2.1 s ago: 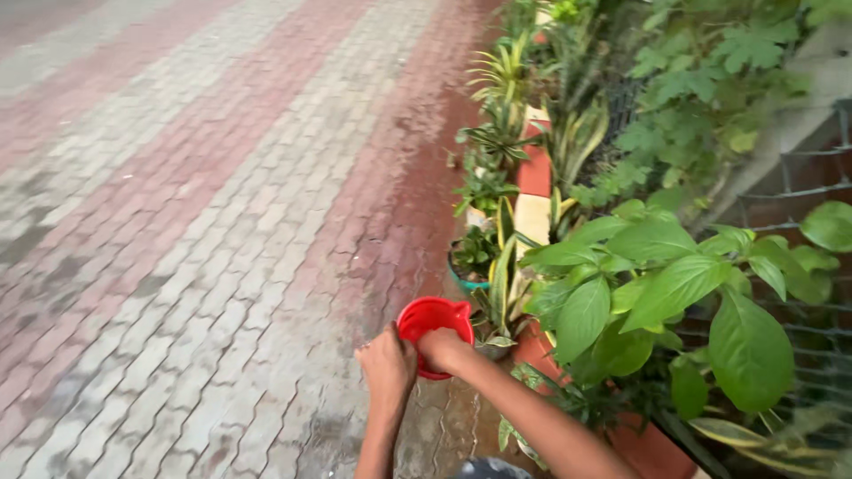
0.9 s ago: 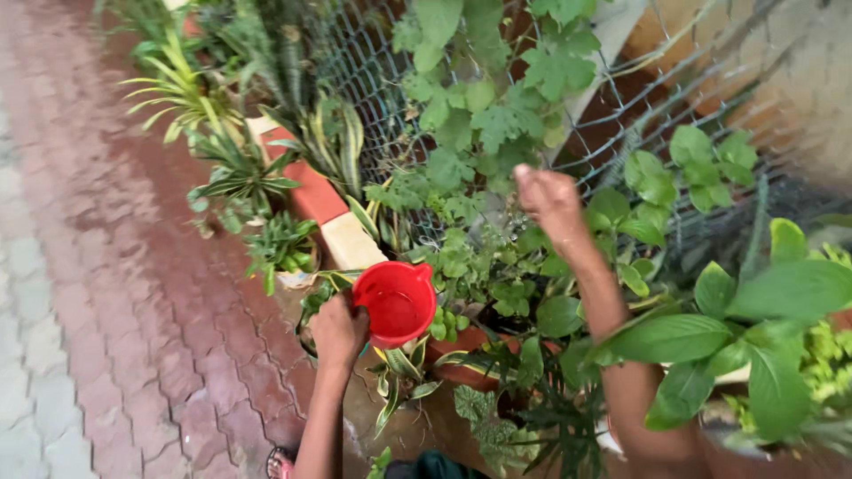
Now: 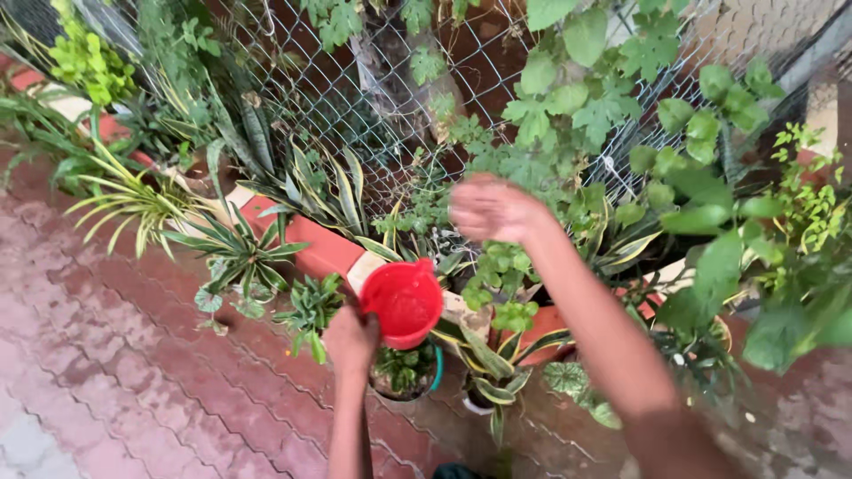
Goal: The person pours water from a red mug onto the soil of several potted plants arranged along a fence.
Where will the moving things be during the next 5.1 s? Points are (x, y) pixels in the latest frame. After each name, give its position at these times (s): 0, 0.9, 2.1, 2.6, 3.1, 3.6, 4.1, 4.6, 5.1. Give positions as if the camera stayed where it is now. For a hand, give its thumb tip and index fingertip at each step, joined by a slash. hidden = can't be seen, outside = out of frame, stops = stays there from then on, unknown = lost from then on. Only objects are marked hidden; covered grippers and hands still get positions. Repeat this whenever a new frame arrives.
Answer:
red plastic mug: (401, 305) (451, 323) (497, 343) (406, 336) (418, 341) (326, 318) (260, 329) (333, 304) (270, 324)
left hand: (367, 314)/(359, 310) (415, 326)/(408, 323) (465, 333)/(459, 333) (376, 339)/(371, 329) (388, 341)/(382, 344) (296, 331)/(289, 323) (231, 349)/(224, 347) (304, 321)/(294, 317) (240, 336)/(230, 328)
right hand: (437, 205)/(472, 214) (417, 353)/(413, 356) (485, 354)/(486, 359) (537, 164)/(548, 185) (405, 346)/(404, 348) (353, 184)/(382, 204) (310, 236)/(308, 237) (329, 310)/(336, 311) (313, 200)/(330, 206)

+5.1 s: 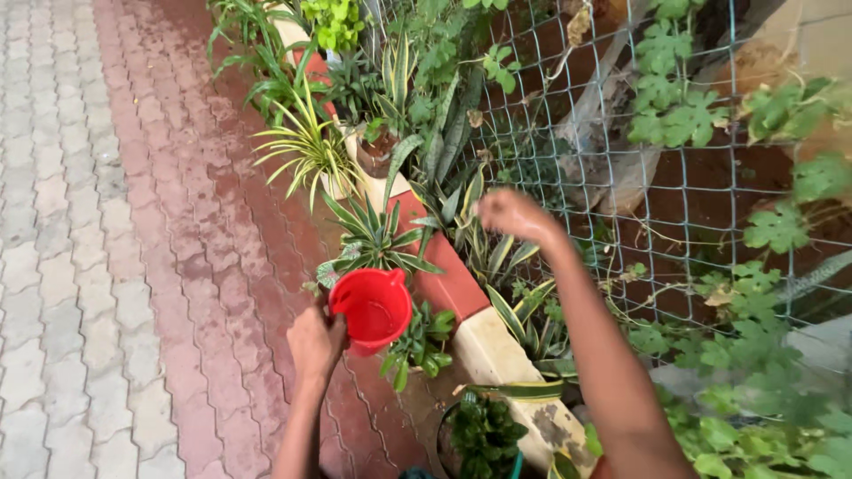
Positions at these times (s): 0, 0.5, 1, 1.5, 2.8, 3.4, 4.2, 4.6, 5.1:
red plastic mug: (370, 310) (417, 279) (336, 247) (368, 259) (351, 233) (421, 140) (378, 187) (393, 149) (343, 168)
left hand: (341, 308)/(336, 294) (389, 271)/(387, 252) (305, 237)/(306, 226) (346, 253)/(336, 254) (337, 213)/(325, 215) (402, 114)/(400, 111) (376, 165)/(368, 160) (376, 117)/(383, 107) (325, 141)/(329, 134)
right hand: (469, 212)/(480, 226) (394, 299)/(392, 307) (455, 122)/(459, 132) (358, 284)/(364, 283) (417, 244)/(416, 249) (494, 149)/(482, 156) (452, 222)/(440, 223) (472, 157)/(465, 170) (458, 106)/(454, 124)

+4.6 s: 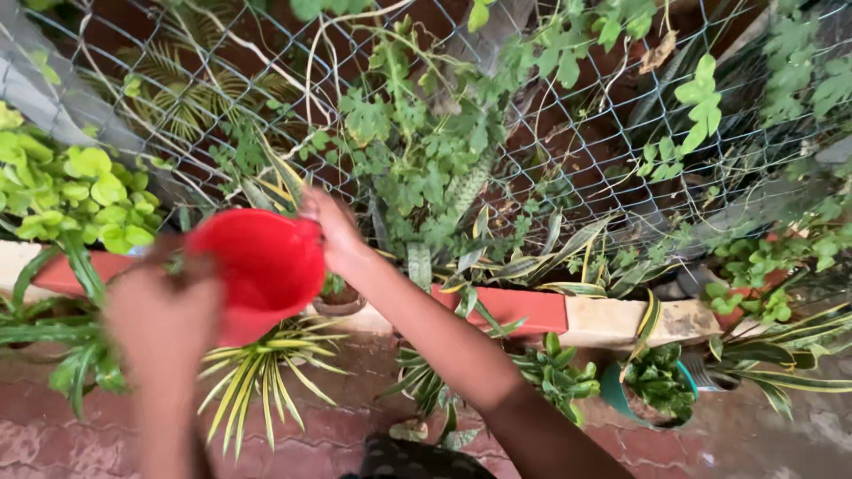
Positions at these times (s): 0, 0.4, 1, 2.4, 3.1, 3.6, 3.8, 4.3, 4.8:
red plastic mug: (256, 273) (203, 346) (275, 336) (257, 327) (178, 310) (205, 315) (127, 274) (25, 336) (97, 323)
left hand: (196, 266)/(180, 245) (141, 350)/(129, 336) (237, 327)/(227, 308) (213, 293)/(214, 298) (109, 288)/(124, 293) (279, 304)/(283, 311) (108, 287)/(92, 292) outside (21, 330)/(26, 317)
right hand: (305, 189)/(315, 207) (261, 160)/(274, 181) (261, 331)/(264, 330) (266, 325)/(261, 328) (267, 258)/(269, 257) (285, 287)/(282, 295) (239, 225)/(257, 231) (229, 71)/(212, 77) (195, 154)/(171, 139)

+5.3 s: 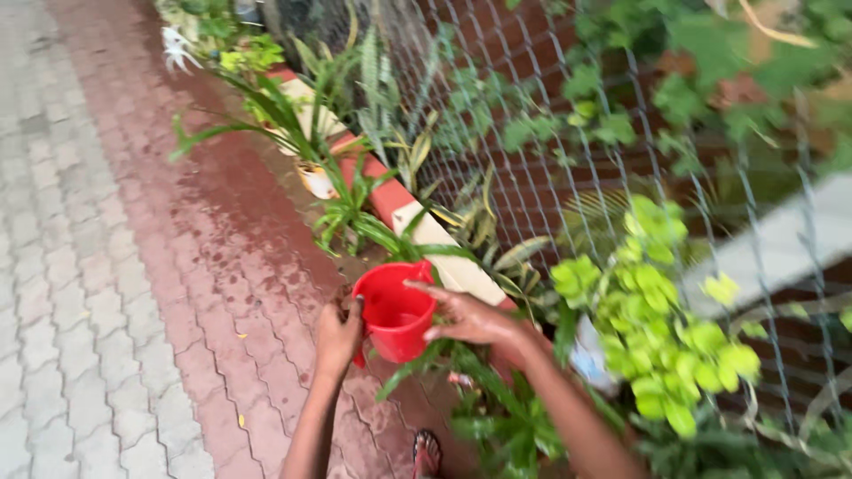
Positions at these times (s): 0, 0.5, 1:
red plastic mug: (395, 310) (310, 327) outside
left hand: (357, 296)/(355, 285) (274, 349)/(267, 354) outside
right hand: (428, 339)/(407, 282) (346, 351)/(346, 336) outside

